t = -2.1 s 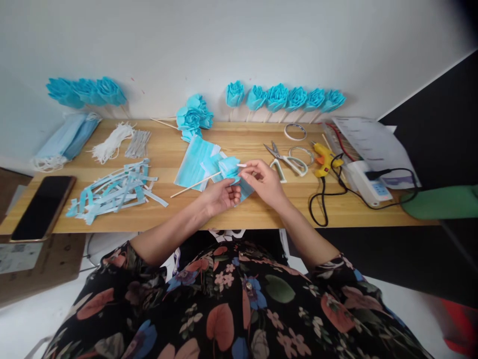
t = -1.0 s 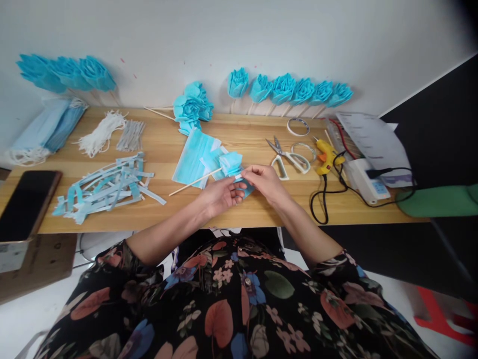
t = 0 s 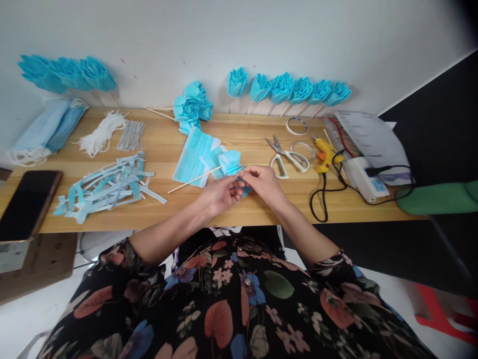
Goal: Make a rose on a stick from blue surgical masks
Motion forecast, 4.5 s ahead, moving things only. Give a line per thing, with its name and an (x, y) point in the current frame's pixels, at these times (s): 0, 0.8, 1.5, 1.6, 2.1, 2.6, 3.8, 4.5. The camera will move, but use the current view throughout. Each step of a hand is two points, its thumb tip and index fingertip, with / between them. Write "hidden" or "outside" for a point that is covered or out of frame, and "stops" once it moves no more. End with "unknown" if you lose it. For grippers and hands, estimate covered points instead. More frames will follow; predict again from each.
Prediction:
right hand: (238, 172)/(241, 181) (264, 157)/(259, 156) (246, 175)/(236, 178) (247, 174)/(237, 178) (254, 170)/(246, 168) (239, 176)/(236, 159) (241, 175)/(237, 179) (241, 176)/(239, 179)

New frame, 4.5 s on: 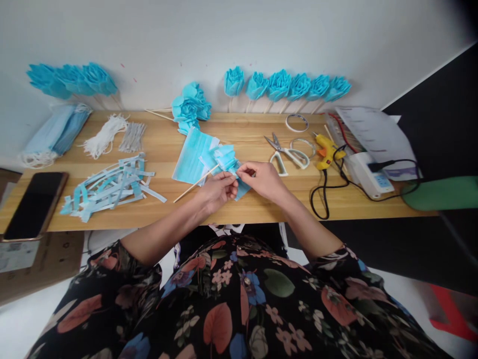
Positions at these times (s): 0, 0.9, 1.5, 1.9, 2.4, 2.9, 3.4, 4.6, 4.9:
right hand: (239, 174)/(237, 177) (239, 174)/(236, 177) (247, 168)/(243, 171) (243, 169)/(243, 157) (242, 168)/(240, 155) (243, 168)/(240, 157) (250, 162)/(246, 156) (241, 175)/(238, 178) (238, 175)/(237, 179)

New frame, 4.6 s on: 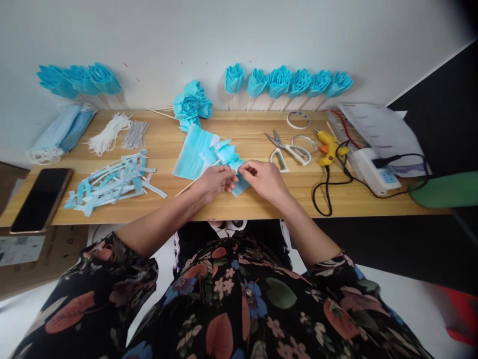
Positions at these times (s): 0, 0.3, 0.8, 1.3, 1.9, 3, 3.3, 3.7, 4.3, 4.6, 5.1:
right hand: (241, 171)/(239, 175) (239, 171)/(238, 175) (242, 171)/(240, 177) (242, 173)/(240, 177) (243, 173)/(241, 179) (240, 171)/(240, 177) (241, 170)/(241, 179) (239, 168)/(241, 179) (252, 160)/(249, 157) (241, 164)/(241, 151) (243, 163)/(238, 156)

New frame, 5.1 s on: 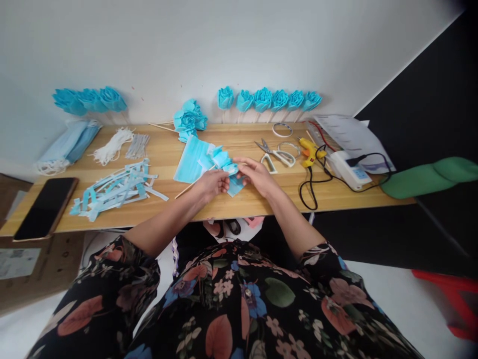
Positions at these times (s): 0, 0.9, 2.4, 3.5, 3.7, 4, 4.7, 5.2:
left hand: (229, 173)/(227, 176) (228, 173)/(226, 176) (231, 173)/(234, 176) (208, 158)/(208, 163) (161, 156)/(160, 157) (132, 169)/(128, 174) (198, 156)/(201, 147) (208, 154)/(210, 148)

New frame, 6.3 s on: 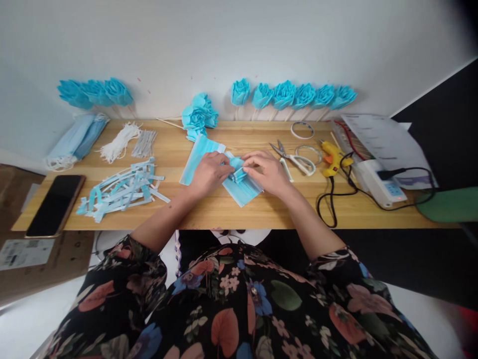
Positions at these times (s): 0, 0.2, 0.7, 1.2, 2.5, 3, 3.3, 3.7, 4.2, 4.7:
blue mask rose on a wooden stick: (235, 168) (235, 168) (235, 169) (234, 168) (239, 151) (228, 135) (239, 146) (247, 148) (242, 147) (243, 145)
left hand: (230, 168)/(232, 174) (230, 168)/(231, 175) (227, 167)/(230, 170) (231, 167)/(228, 158) (235, 164)/(231, 152) (227, 150)/(221, 132) (233, 159)/(227, 130) (234, 162)/(234, 161) (236, 159)/(230, 160) (237, 158)/(234, 164)
right hand: (244, 168)/(243, 170) (243, 166)/(241, 167) (240, 165)/(237, 158) (240, 165)/(233, 152) (226, 162)/(222, 135) (247, 160)/(264, 117) (245, 158)/(251, 124) (255, 152)/(262, 122) (248, 159)/(252, 124) (244, 157)/(243, 127)

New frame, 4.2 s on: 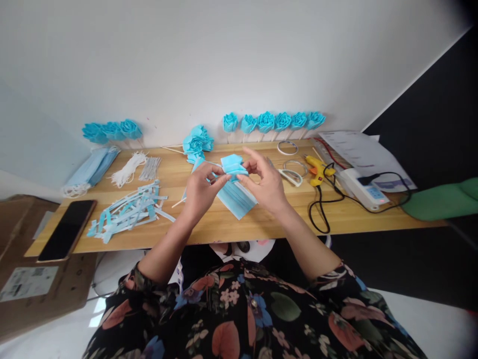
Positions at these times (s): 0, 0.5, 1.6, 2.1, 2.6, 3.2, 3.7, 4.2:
blue mask rose on a wooden stick: (233, 166) (234, 164) (229, 167) (216, 162) (199, 142) (186, 127) (187, 127) (183, 121)
left hand: (229, 175)/(224, 177) (230, 175)/(228, 180) (225, 178)/(223, 184) (211, 175)/(203, 173) unknown
right hand: (239, 175)/(239, 147) (236, 174)/(232, 150) (232, 175)/(226, 154) (258, 161)/(259, 135) (257, 202)/(252, 193) (255, 204)/(249, 201) stops

